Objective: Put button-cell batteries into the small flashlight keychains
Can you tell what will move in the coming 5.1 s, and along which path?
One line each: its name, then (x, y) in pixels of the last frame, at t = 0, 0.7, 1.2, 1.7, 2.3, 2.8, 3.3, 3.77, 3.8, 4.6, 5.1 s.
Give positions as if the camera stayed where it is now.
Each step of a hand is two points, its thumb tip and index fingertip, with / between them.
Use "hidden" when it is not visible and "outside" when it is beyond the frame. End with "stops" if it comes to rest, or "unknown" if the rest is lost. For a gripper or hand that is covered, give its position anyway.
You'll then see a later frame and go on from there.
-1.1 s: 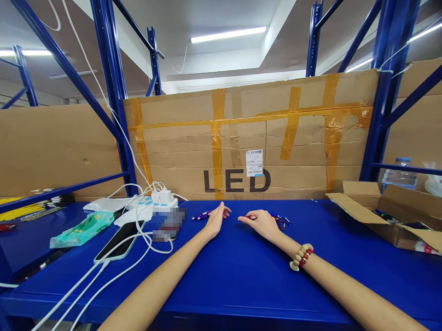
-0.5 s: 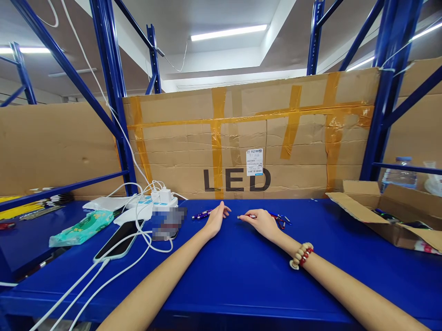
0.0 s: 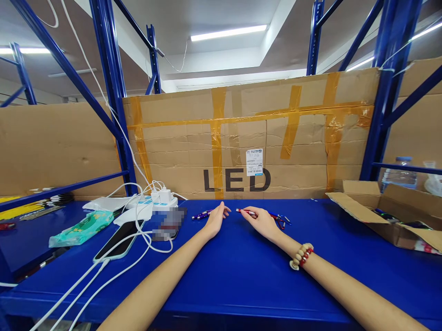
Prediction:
red flashlight keychain: (249, 212) (249, 216) (248, 216) (248, 217) (247, 217) (248, 217) (246, 220) (255, 216) (255, 216) (260, 215) (264, 214)
purple-blue flashlight keychain: (205, 215) (205, 215) (205, 215) (205, 215) (205, 215) (205, 215) (205, 215) (210, 214) (210, 213) (230, 217) (230, 217)
left hand: (223, 199)/(231, 212) (223, 199)/(231, 213) (222, 200)/(231, 213) (223, 200)/(231, 213) (223, 200)/(232, 213) (222, 200)/(231, 213) (222, 212)/(227, 212) (215, 214)/(214, 209) (215, 215)/(213, 209) (231, 220)/(234, 221) (233, 221)/(235, 221)
right hand: (241, 211)/(239, 215) (238, 215)/(242, 222) (239, 215)/(239, 220) (238, 215)/(242, 225) (239, 215)/(240, 224) (239, 216)/(238, 222) (242, 217)/(240, 221) (254, 215)/(251, 217) (255, 215)/(252, 217) (243, 207)/(244, 215) (238, 213)/(250, 225)

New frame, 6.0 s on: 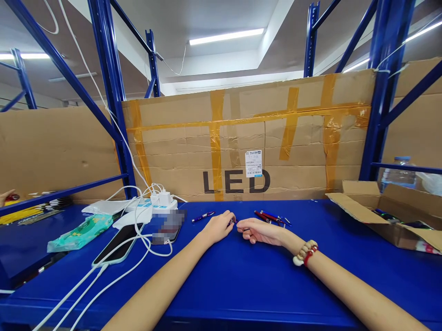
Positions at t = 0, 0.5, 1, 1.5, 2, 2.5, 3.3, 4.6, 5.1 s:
purple-blue flashlight keychain: (231, 220) (231, 220) (227, 220) (231, 220) (232, 221) (233, 219) (236, 215) (240, 218) (242, 221)
left hand: (233, 223)/(236, 223) (233, 223)/(235, 223) (230, 223)/(226, 223) (235, 222)/(232, 221) (237, 223)/(233, 222) (240, 222)/(235, 220) (232, 220)/(236, 214) (225, 206)/(228, 212) (223, 205)/(227, 212)
right hand: (236, 226)/(239, 230) (236, 224)/(239, 229) (239, 218)/(241, 223) (237, 218)/(239, 221) (237, 220)/(239, 218) (235, 218)/(237, 229) (237, 215)/(236, 218) (240, 218)/(235, 219) (238, 221)/(236, 223)

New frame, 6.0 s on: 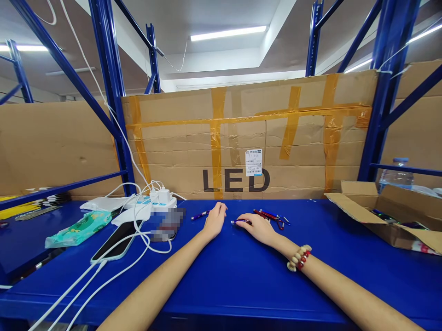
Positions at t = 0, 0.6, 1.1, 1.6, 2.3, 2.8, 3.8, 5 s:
purple-blue flashlight keychain: (242, 222) (243, 221) (242, 221) (242, 221) (263, 216) hidden hidden hidden
purple-blue flashlight keychain: (202, 215) (202, 215) (202, 215) (202, 215) (211, 215) (234, 220) (237, 222) (239, 220)
left hand: (224, 204)/(227, 211) (224, 204)/(228, 211) (224, 205)/(228, 211) (224, 208)/(228, 212) (212, 217)/(214, 213) (239, 224)/(231, 225) (237, 217)/(232, 224) (235, 214)/(233, 221)
right hand: (237, 220)/(235, 223) (235, 220)/(236, 224) (236, 220)/(236, 224) (239, 217)/(238, 222) (265, 216)/(260, 217) (237, 221)/(233, 222) (235, 226)/(236, 227) (236, 221)/(235, 224)

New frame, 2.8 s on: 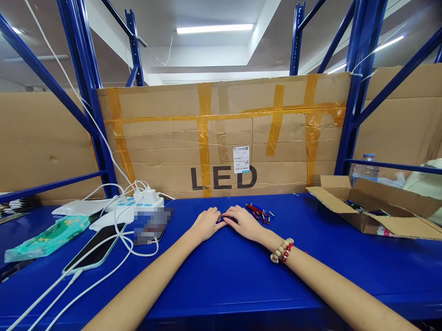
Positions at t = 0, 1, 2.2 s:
left hand: (227, 221)/(219, 222) (225, 214)/(221, 222) (223, 211)/(221, 218)

